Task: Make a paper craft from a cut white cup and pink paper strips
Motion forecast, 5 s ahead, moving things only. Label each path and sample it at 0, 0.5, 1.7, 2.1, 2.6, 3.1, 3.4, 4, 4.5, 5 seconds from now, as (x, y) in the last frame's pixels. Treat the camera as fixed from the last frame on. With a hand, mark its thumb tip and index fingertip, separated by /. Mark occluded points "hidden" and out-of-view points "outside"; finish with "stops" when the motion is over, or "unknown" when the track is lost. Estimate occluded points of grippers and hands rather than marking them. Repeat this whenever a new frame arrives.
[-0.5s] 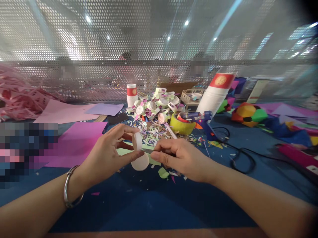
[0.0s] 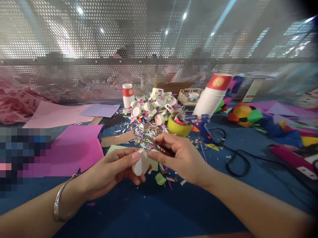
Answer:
white paper cup base: (141, 162) (144, 163) (138, 166) (139, 168) (135, 155) (135, 156) (134, 155) (138, 158) (136, 159) (135, 165)
small metal thread snips: (161, 148) (156, 148) (152, 144) (151, 143) (148, 147) (149, 150) (149, 149) (150, 151) (149, 152) (149, 154)
left hand: (142, 153)/(152, 161) (152, 168)/(153, 171) (146, 159)/(144, 172) (147, 159)/(145, 169) (140, 147)/(142, 156) (140, 150)/(143, 156) (139, 149)/(143, 156) (142, 151)/(143, 164) (143, 152)/(141, 165) (142, 157)/(142, 166)
right hand: (148, 158)/(153, 152) (146, 156)/(152, 155) (143, 155)/(148, 155) (145, 153)/(147, 156) (147, 155)/(149, 156) (147, 158)/(154, 161) (147, 154)/(153, 161) (149, 160)/(156, 162) (148, 159)/(158, 164) (148, 161)/(157, 167)

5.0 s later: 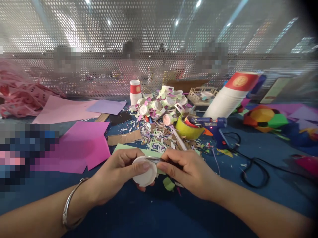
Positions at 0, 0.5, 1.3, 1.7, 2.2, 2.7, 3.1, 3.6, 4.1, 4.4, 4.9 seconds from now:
white paper cup base: (145, 171) (145, 174) (144, 177) (143, 177) (144, 176) (147, 182) (144, 172) (145, 170) (145, 163) stops
small metal thread snips: (158, 159) (158, 160) (158, 162) (160, 162) (161, 161) (169, 164) (175, 140) (175, 142) (161, 158) stops
left hand: (152, 163)/(151, 172) (154, 165)/(151, 176) (155, 169)/(153, 178) (153, 169)/(155, 177) (155, 170)/(155, 178) (158, 176)/(152, 184) (152, 165)/(151, 172) (153, 164)/(151, 169) (151, 166)/(153, 167) (154, 167)/(154, 174) (154, 168)/(152, 172)
right hand: (158, 168)/(167, 174) (159, 167)/(165, 173) (158, 168)/(168, 175) (158, 168)/(169, 177) (160, 161)/(166, 167) (155, 174)/(162, 174) (167, 146)/(172, 153) (164, 147)/(169, 144) (158, 171)/(164, 170) (156, 172)/(165, 174) (159, 166)/(167, 174)

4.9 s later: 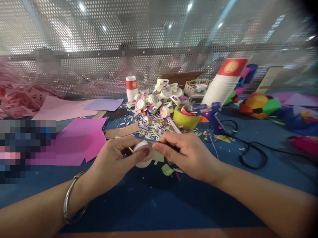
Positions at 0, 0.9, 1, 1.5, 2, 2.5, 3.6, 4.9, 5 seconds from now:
white paper cup base: (142, 148) (145, 147) (148, 143) (152, 143) (154, 135) (151, 140) (152, 141) (150, 151) (150, 151)
white paper cup base: (143, 160) (143, 160) (143, 160) (139, 160) (129, 122) (141, 144) (146, 142) (146, 151) (146, 151)
small metal thread snips: (156, 142) (159, 139) (163, 137) (168, 136) (170, 131) (163, 137) (166, 136) (159, 139) (159, 139)
left hand: (151, 150)/(149, 156) (147, 145)/(150, 136) (144, 140)/(148, 132) (138, 150)/(134, 153) (125, 120)/(124, 115) (142, 132)/(143, 137) (146, 140)/(153, 129) (149, 147)/(150, 150) (146, 143)/(147, 148)
right hand: (155, 147)/(164, 155) (151, 149)/(157, 149) (153, 144)/(157, 146) (156, 143)/(160, 145) (159, 134)/(166, 140) (151, 142)/(159, 147) (154, 142)/(161, 144) (152, 150)/(161, 150) (153, 148)/(162, 149)

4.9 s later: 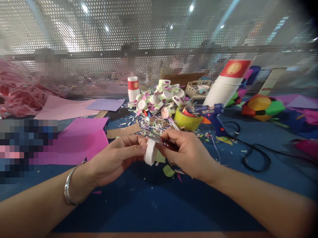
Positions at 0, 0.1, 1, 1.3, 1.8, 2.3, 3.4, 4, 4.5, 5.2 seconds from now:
white paper cup base: (152, 152) (152, 151) (156, 150) (156, 150) (157, 151) (156, 149) (150, 144) (151, 153) (152, 152) (143, 138)
white paper cup base: (149, 152) (149, 151) (152, 150) (152, 150) (153, 151) (152, 152) (148, 151) (148, 161) (149, 158) (139, 142)
small metal thread snips: (161, 139) (161, 139) (167, 138) (168, 138) (169, 138) (169, 140) (166, 141) (164, 143) (164, 138) (162, 137)
left hand: (151, 148)/(152, 150) (148, 143)/(149, 148) (152, 152)/(148, 151) (151, 151)/(152, 141) (154, 157)/(153, 125) (156, 152)/(150, 122) (150, 149)/(149, 155) (149, 166)/(155, 154) (144, 169)/(152, 147) (145, 157)/(146, 129)
right hand: (154, 151)/(163, 151) (155, 149)/(164, 150) (157, 147)/(165, 148) (157, 145)/(167, 148) (159, 142)/(161, 140) (158, 148)/(161, 143) (153, 149)/(158, 143) (159, 159)/(161, 149) (157, 147)/(160, 147) (161, 134)/(158, 139)

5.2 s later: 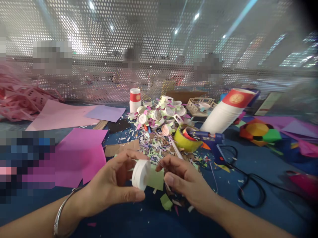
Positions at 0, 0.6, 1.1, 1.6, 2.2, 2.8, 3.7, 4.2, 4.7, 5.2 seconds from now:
white paper cup base: (144, 175) (143, 167) (144, 169) (142, 170) (141, 170) (143, 171) (142, 173) (142, 177) (147, 198) (144, 196)
white paper cup base: (139, 174) (139, 166) (140, 169) (138, 170) (137, 170) (138, 171) (137, 176) (140, 176) (145, 198) (142, 199)
small metal thread snips: (163, 174) (155, 172) (156, 173) (156, 176) (154, 178) (154, 181) (152, 183) (162, 178) (162, 182) (160, 182)
left hand: (145, 200)/(147, 163) (141, 176)/(146, 155) (142, 179)/(147, 157) (136, 175)/(148, 163) (143, 183)/(143, 163) (148, 185)/(145, 159) (136, 180)/(145, 170) (149, 189)/(147, 170) (154, 197)/(153, 202) (147, 188)/(151, 191)
right hand: (163, 174)/(159, 172) (158, 177)/(161, 184) (159, 178)/(163, 188) (158, 179)/(167, 191) (158, 182)/(164, 191) (155, 189)/(164, 196) (154, 190)/(165, 197) (157, 194)/(164, 183) (153, 197)/(159, 191) (151, 195)/(157, 193)

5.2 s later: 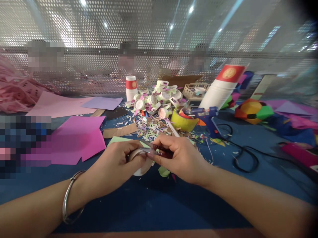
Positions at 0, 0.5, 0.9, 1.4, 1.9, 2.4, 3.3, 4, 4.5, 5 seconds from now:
white paper cup base: (141, 162) (142, 163) (141, 169) (139, 170) (141, 173) (139, 157) (142, 161) (138, 166) stops
white paper cup base: (140, 164) (141, 165) (138, 171) (138, 172) (139, 175) (138, 159) (141, 163) (137, 168) stops
small metal thread snips: (156, 148) (159, 147) (156, 151) (156, 148) (157, 146) (155, 140) (154, 152) (152, 152) stops
left hand: (144, 155)/(148, 159) (152, 153)/(149, 165) (149, 157)/(146, 171) (150, 159)/(143, 170) (154, 165)/(144, 174) (149, 147)/(146, 159) (150, 156)/(147, 163) (149, 156)/(150, 164) (149, 154)/(150, 168) (149, 154)/(147, 170)
right hand: (148, 159)/(154, 157) (146, 157)/(157, 157) (146, 164)/(156, 162) (146, 164)/(152, 161) (150, 163)/(155, 162) (155, 144)/(156, 150) (153, 163)/(161, 162) (153, 161)/(161, 165) (154, 161)/(160, 163) (152, 157)/(161, 161)

